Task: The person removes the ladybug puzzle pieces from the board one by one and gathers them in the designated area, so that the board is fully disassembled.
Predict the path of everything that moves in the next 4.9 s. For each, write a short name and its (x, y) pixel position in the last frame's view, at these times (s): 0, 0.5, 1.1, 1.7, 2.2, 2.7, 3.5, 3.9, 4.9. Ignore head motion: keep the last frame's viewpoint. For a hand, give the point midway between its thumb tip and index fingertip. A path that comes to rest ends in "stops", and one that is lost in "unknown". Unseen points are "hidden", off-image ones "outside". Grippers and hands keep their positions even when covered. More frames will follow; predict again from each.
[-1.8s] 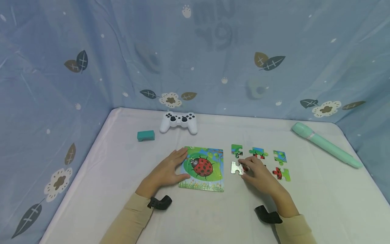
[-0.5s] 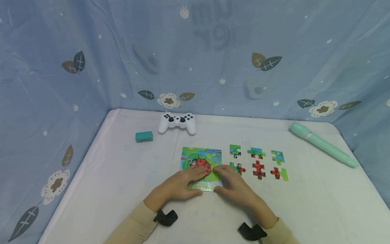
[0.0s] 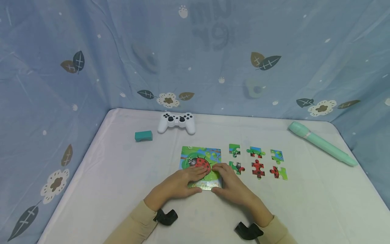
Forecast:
light green corner puzzle piece: (213, 182) (212, 181) (212, 181) (245, 176) (281, 188) stops
left hand: (206, 183) (206, 183) (206, 183) (206, 183) (206, 183) (206, 183) (205, 183) (203, 182) (193, 181)
right hand: (212, 180) (213, 180) (214, 179) (248, 176) (283, 187) (285, 190) (285, 190) (270, 185) (203, 182)

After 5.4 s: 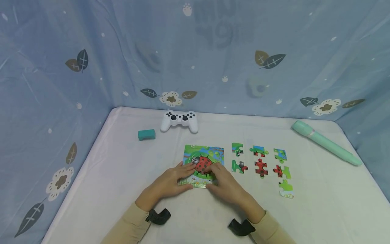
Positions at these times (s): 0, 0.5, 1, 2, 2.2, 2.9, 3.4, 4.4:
green edge puzzle piece with ladybug legs: (202, 180) (203, 180) (221, 174) (264, 189) stops
right hand: (206, 180) (206, 179) (225, 176) (267, 191) (268, 191) (265, 187) (238, 180) (192, 176)

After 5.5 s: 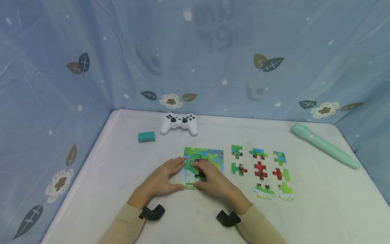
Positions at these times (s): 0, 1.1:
green and pale blue corner puzzle piece: (190, 180) (238, 185)
right hand: (193, 176) (239, 186)

